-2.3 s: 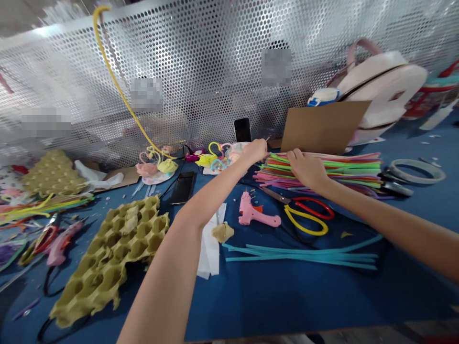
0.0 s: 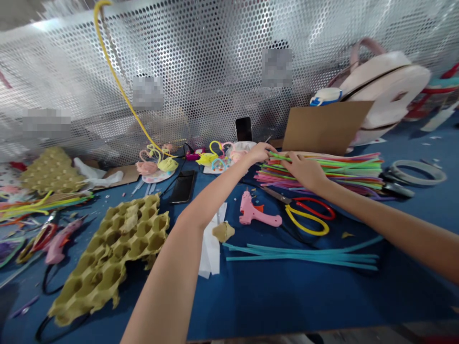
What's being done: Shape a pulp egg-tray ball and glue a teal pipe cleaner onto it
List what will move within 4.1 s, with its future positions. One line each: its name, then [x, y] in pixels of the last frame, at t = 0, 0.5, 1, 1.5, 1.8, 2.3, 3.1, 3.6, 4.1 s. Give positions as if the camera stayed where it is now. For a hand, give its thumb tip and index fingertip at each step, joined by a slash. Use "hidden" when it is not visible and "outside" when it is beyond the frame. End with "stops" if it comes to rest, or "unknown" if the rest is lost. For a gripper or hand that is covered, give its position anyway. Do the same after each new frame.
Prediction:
teal pipe cleaner: hidden hidden hidden [273, 152] [267, 152] [281, 146] [304, 196] hidden hidden
left hand: [269, 159]/[277, 154] [269, 159]/[274, 152] [264, 156]/[271, 147] [252, 143]/[260, 138] [227, 126]/[235, 126] [201, 139]/[211, 140] [221, 225]/[225, 214] [208, 239]/[224, 226] [213, 239]/[225, 223]
right hand: [292, 165]/[284, 162] [292, 165]/[282, 162] [292, 166]/[280, 161] [292, 165]/[282, 161] [291, 166]/[283, 162] [292, 163]/[285, 162] [296, 194]/[281, 191] [297, 210]/[299, 207] [307, 217]/[305, 209]

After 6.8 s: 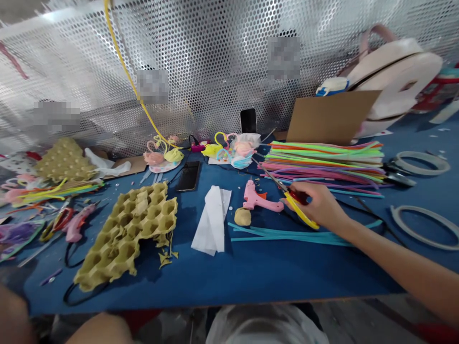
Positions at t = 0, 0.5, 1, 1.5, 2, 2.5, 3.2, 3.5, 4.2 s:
pulp egg-tray cup: [242, 217] [242, 217] [242, 217] [240, 210] [221, 198] [221, 201] stops
red and yellow scissors: [293, 198] [291, 200] [291, 201] [289, 199] [284, 207] [283, 208] [282, 212] stops
right hand: [285, 200]/[300, 201] [284, 201]/[297, 202] [285, 201]/[293, 202] [285, 201]/[290, 200] [281, 210]/[283, 205] [281, 211]/[283, 207] [282, 213]/[280, 209] [285, 211]/[286, 208] [285, 215]/[282, 211]

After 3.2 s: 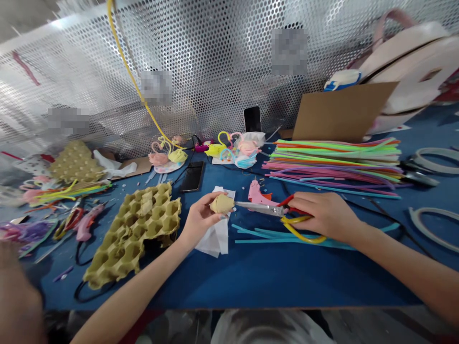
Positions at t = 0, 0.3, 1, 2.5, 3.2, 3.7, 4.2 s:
red and yellow scissors: [288, 214] [291, 214] [291, 216] [289, 222] [298, 231] [294, 216] [288, 222]
left hand: [226, 216]/[225, 195] [229, 224]/[226, 199] [226, 217]/[227, 196] [222, 213]/[225, 202] [224, 218]/[223, 203] [213, 203]/[219, 196] [214, 206]/[222, 197]
right hand: [288, 215]/[286, 210] [291, 214]/[292, 210] [291, 218]/[288, 213] [292, 220]/[293, 218] [291, 241]/[309, 243] [282, 228]/[298, 219] [286, 223]/[294, 222]

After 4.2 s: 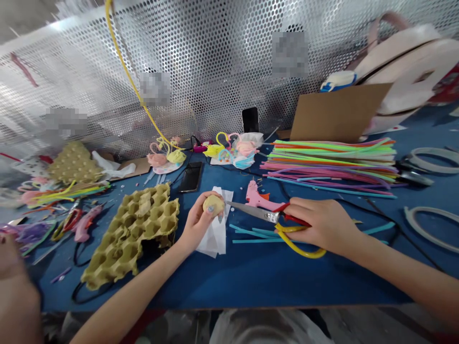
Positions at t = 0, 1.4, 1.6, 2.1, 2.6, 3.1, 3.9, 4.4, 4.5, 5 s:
pulp egg-tray cup: [213, 204] [222, 212] [222, 207] [215, 202] [216, 208] [215, 209] [219, 211] [220, 217] [220, 218] [220, 214]
red and yellow scissors: [285, 222] [289, 230] [286, 225] [284, 223] [288, 230] [293, 240] stops
left hand: [211, 207]/[219, 198] [225, 217]/[228, 205] [224, 211]/[226, 201] [218, 204]/[218, 196] [210, 206]/[222, 201] [210, 206]/[223, 203] [214, 209]/[226, 206] [217, 211]/[232, 214] [217, 211]/[232, 216] [213, 220]/[232, 202]
right hand: [283, 223]/[290, 222] [285, 236]/[297, 236] [286, 228]/[291, 227] [284, 224]/[288, 221] unknown

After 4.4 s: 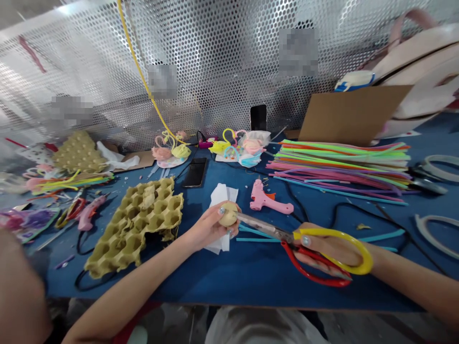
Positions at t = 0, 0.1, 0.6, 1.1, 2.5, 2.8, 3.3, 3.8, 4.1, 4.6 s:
pulp egg-tray cup: [228, 214] [228, 215] [228, 210] [229, 213] [228, 225] [226, 216] [223, 210] [217, 207] [218, 201] [224, 210]
red and yellow scissors: [303, 244] [303, 244] [303, 242] [298, 251] [308, 251] [305, 245] [302, 244] [306, 244] [302, 231] [293, 240]
left hand: [226, 207]/[240, 211] [225, 208]/[240, 213] [222, 217]/[240, 200] [224, 217]/[241, 207] [220, 214]/[239, 225] [215, 209]/[238, 209] [219, 212]/[232, 208] [213, 197]/[226, 210] [214, 203]/[226, 197] [218, 210]/[236, 205]
right hand: [292, 234]/[309, 264] [292, 235]/[311, 265] [302, 228]/[306, 252] [323, 233]/[303, 268] [298, 230]/[327, 267] [298, 226]/[322, 262] [291, 225]/[317, 260] [298, 230]/[316, 263] [292, 232]/[306, 252] [289, 231]/[301, 259]

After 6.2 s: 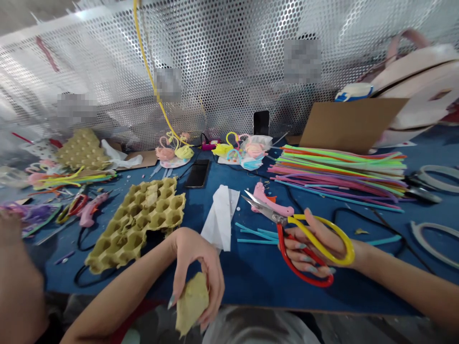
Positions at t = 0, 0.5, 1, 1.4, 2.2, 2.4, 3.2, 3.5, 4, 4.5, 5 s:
pulp egg-tray cup: [192, 302] [228, 244] [229, 212] [232, 215] [234, 224] [234, 224] [232, 222] [233, 220] [232, 219] [232, 223] [230, 224]
red and yellow scissors: [294, 229] [296, 229] [310, 243] [306, 246] [308, 249] [308, 251] [307, 259] [306, 252] [302, 257] [304, 255] [305, 254]
left hand: [175, 306]/[203, 319] [213, 255]/[241, 243] [227, 222]/[234, 204] [231, 230]/[235, 208] [229, 230]/[241, 221] [228, 230]/[242, 222] [228, 227]/[241, 217] [228, 224]/[242, 217] [226, 218]/[241, 217] [224, 217]/[241, 227] [224, 216]/[237, 228]
right hand: [297, 207]/[298, 247] [308, 219]/[299, 246] [315, 230]/[304, 249] [309, 233]/[302, 255] [306, 237]/[305, 259] unknown

